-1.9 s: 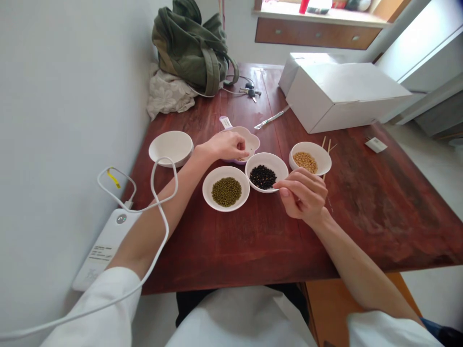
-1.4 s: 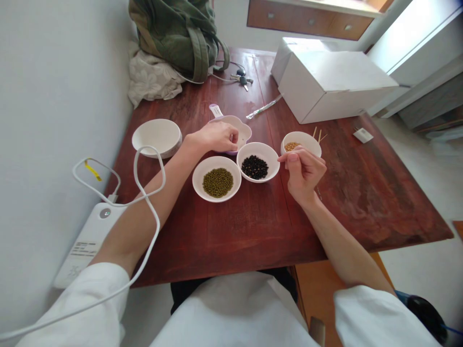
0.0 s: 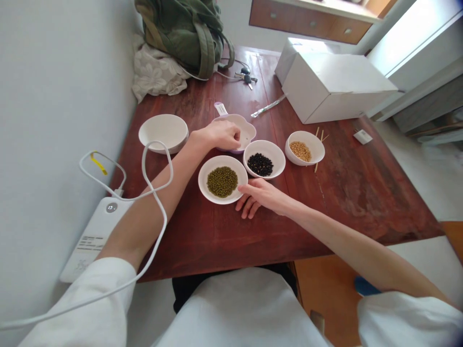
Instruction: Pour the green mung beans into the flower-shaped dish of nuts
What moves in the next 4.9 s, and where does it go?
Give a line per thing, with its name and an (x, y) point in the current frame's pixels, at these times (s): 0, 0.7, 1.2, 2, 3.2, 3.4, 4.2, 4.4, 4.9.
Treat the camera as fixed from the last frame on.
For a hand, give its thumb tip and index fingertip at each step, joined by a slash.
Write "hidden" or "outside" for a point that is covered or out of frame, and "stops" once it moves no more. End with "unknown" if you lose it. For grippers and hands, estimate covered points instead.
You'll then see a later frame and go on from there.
white mung bean bowl: (223, 179) (248, 198) (266, 164) (264, 157) stops
pink flower-shaped dish with handle: (234, 133) (229, 138) (228, 156) (227, 190) stops
right hand: (237, 190)/(238, 196) (260, 185)/(259, 196) (275, 141)/(260, 153) (283, 135)/(263, 143) (286, 135)/(266, 139) (287, 136)/(266, 140) (288, 138)/(270, 150) (289, 139)/(271, 151) unknown

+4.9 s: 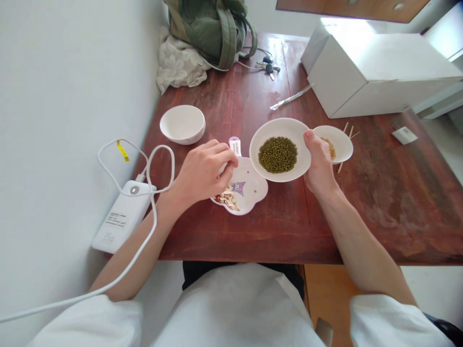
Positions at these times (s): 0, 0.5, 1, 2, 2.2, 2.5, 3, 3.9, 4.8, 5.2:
left hand: (230, 166)/(234, 168) (217, 170)/(231, 166) (241, 180)/(229, 177) (240, 205)/(240, 176) (235, 204)/(240, 177) (239, 189)/(241, 182) (239, 201)/(241, 181) (240, 201)/(242, 183) (245, 197)/(240, 176) (249, 191)/(243, 181)

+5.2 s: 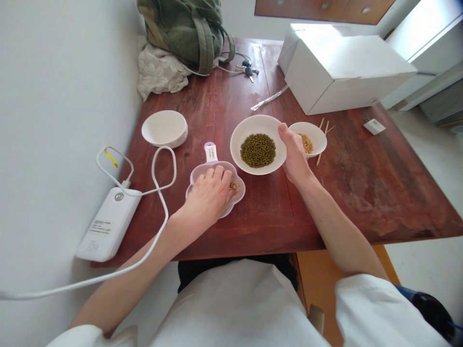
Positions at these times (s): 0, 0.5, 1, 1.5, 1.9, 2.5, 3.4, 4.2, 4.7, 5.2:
white mung bean bowl: (259, 146) (260, 146) (259, 145) (259, 146) (259, 145) (260, 145) (257, 151) (251, 158) (249, 160) (219, 170)
left hand: (233, 189)/(228, 180) (234, 191)/(226, 179) (223, 202)/(219, 182) (206, 195)/(219, 188) (209, 199)/(220, 187) (208, 196)/(220, 186) (226, 175)/(227, 176) (227, 196)/(228, 159) (222, 202)/(234, 161) (203, 150)/(208, 144)
right hand: (286, 125)/(263, 133) (282, 124)/(264, 138) (282, 125)/(263, 136) (285, 126)/(262, 133) (283, 125)/(263, 136) (283, 124)/(265, 137) (279, 128)/(269, 151) (271, 133)/(253, 143) (270, 136)/(250, 144) (228, 150)/(213, 146)

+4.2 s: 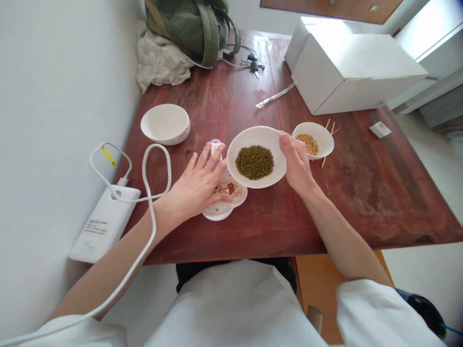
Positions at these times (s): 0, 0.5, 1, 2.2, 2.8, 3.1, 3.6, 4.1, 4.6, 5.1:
white mung bean bowl: (258, 158) (256, 161) (224, 171) (213, 193) (217, 190) (222, 172) (262, 140) (248, 142) (244, 144) (243, 147)
left hand: (229, 197)/(231, 158) (224, 203)/(239, 161) (206, 148)/(211, 141) (211, 157)/(212, 150) (212, 158)/(211, 150) (212, 159)/(212, 151) (220, 181)/(230, 178) (229, 185)/(231, 188) stops
right hand: (282, 133)/(259, 143) (280, 136)/(257, 144) (236, 150)/(218, 144) (218, 213)/(202, 180) (229, 211)/(204, 171) (242, 189)/(220, 144) (305, 145)/(266, 110) (290, 152)/(254, 108) (280, 146)/(248, 112) (276, 147)/(245, 115)

